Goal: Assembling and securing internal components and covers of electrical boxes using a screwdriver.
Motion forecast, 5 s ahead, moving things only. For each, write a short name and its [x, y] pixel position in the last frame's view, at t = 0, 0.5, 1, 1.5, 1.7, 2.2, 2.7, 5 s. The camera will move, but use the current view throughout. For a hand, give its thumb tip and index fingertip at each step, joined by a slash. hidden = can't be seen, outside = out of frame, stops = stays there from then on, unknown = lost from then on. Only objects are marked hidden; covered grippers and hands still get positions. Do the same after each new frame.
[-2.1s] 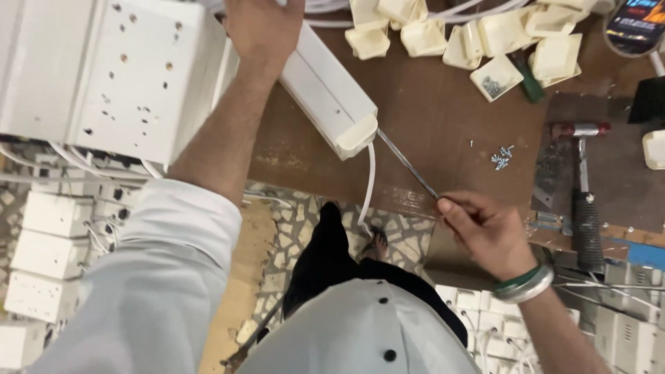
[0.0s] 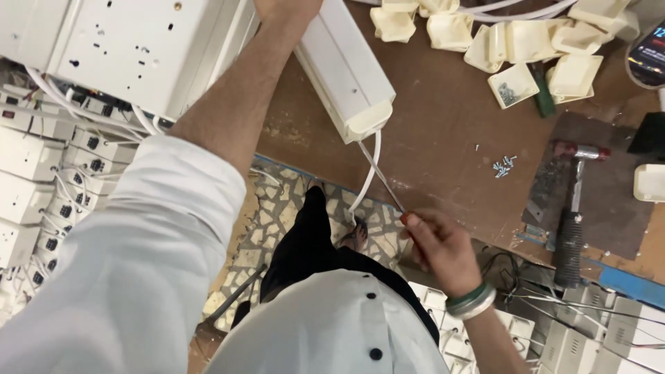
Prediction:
white electrical box with cream end cap: hidden [338, 57] [341, 58] [343, 58] [341, 57] [335, 54] [313, 82] [545, 286]
red-handled screwdriver: [399, 206] [400, 201] [397, 204] [434, 142] [438, 149] [438, 149] [438, 149] hidden
right hand: [411, 221]/[406, 218] [405, 220]/[412, 204] [402, 225]/[405, 215] [421, 165]/[437, 154] [375, 121]/[371, 124] [375, 119]/[373, 129] [338, 166]/[397, 127] outside

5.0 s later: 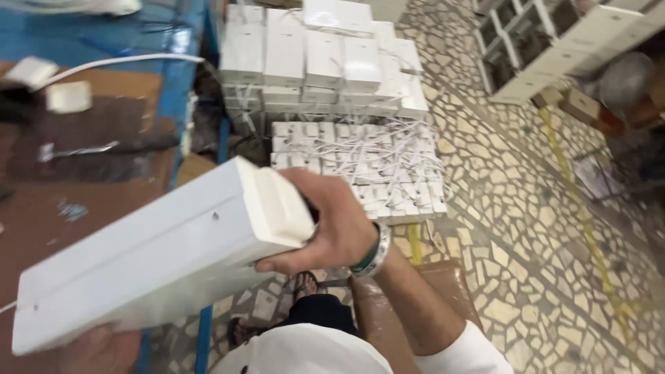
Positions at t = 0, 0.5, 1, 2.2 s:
white electrical box with cream end cap: [161, 260] [266, 130] [248, 117] [301, 113]
right hand: [273, 270]/[267, 185] [336, 164]/[343, 112] [321, 136]/[339, 101] [336, 138]/[340, 127]

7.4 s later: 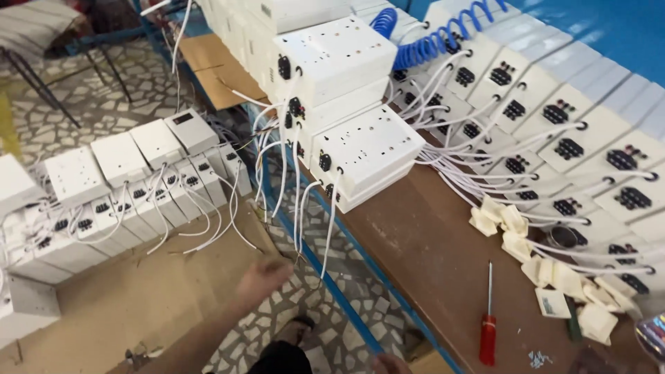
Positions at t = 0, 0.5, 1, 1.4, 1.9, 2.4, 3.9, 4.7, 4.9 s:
red-handled screwdriver: [488, 315] [488, 315] [488, 315] [488, 315] [488, 315] [488, 315] [488, 315] [488, 315] [479, 302]
white electrical box with terminal block and cable: [368, 149] [331, 134] [342, 143] [392, 172] [430, 212] [447, 216] [448, 223] stops
left hand: [294, 270]/[292, 269] [309, 182]/[307, 184] [321, 181]/[326, 180] [358, 216]/[365, 213] [406, 278]/[408, 277] [420, 292]/[420, 297] [404, 300]/[401, 292] [420, 327]/[433, 316] [419, 322]/[426, 319]

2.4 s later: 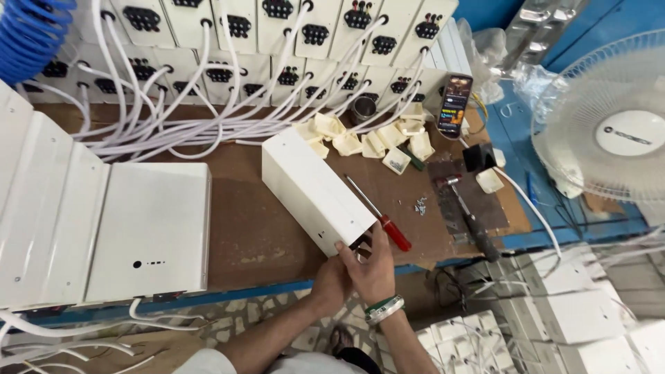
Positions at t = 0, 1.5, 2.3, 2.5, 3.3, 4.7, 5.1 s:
red-handled screwdriver: [381, 216] [381, 216] [381, 216] [376, 211] [389, 190] [382, 269] [340, 294]
cream plastic terminal cap: hidden hidden [374, 287] [373, 299] [406, 285] [333, 315] [289, 326]
left hand: [358, 267]/[361, 270] [358, 289]/[348, 285] [388, 293]/[383, 272] [384, 291]/[381, 279] [412, 266]/[408, 267] [357, 302]/[357, 292] [280, 300]/[289, 296]
right hand: [337, 245]/[379, 220] [383, 157]/[384, 149] [411, 262]/[411, 244] [391, 236]/[400, 217] [412, 210]/[416, 206] [367, 286]/[361, 288] [337, 331]/[330, 314]

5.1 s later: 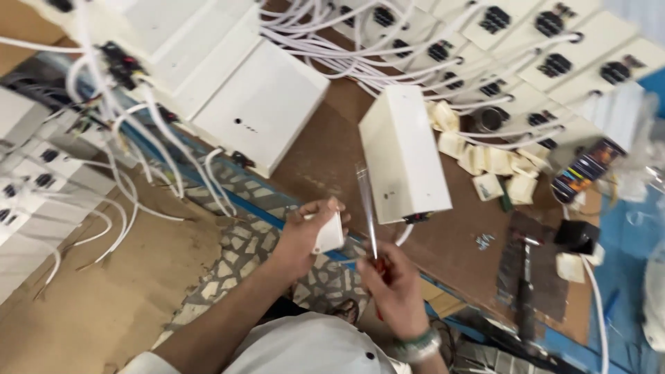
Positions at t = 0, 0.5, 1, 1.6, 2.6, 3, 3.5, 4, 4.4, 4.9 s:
red-handled screwdriver: [374, 249] [360, 274] [363, 277] [377, 254] [428, 313] [434, 316] [433, 298] [436, 272] [434, 273] [430, 276]
cream plastic terminal cap: [328, 233] [295, 215] [288, 201] [317, 206] [401, 240] [421, 254] [432, 237] [430, 208] stops
left hand: [336, 206]/[342, 210] [307, 192]/[313, 197] [314, 204]/[311, 206] [301, 180]/[328, 191] [400, 231]/[395, 234] [425, 249]/[413, 243] [435, 237]/[422, 228] [433, 210]/[424, 207] stops
right hand: [364, 265]/[365, 250] [362, 299]/[361, 270] [365, 300]/[364, 269] [373, 279]/[371, 260] [462, 348]/[462, 325] [479, 355]/[486, 332] [472, 328]/[470, 314] [472, 302]/[474, 285] [473, 296]/[476, 289] [477, 290]/[457, 295]

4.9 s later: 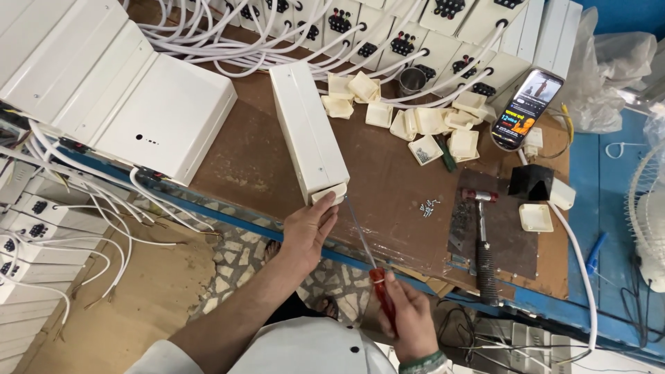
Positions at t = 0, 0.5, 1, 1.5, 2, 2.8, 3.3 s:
red-handled screwdriver: [374, 267] [369, 265] [364, 265] [382, 267] [453, 258] [441, 281] [443, 291]
left hand: [330, 199]/[328, 201] [328, 197]/[328, 200] [327, 198]/[328, 202] [325, 200]/[327, 200] [326, 219]/[331, 218] [342, 241]/[343, 241] [350, 244]/[355, 245]
right hand: [389, 277]/[374, 286] [385, 273]/[368, 281] [373, 278]/[366, 279] [391, 288]/[384, 292] [454, 275]/[448, 269] [442, 297]/[438, 288] [443, 307]/[439, 297]

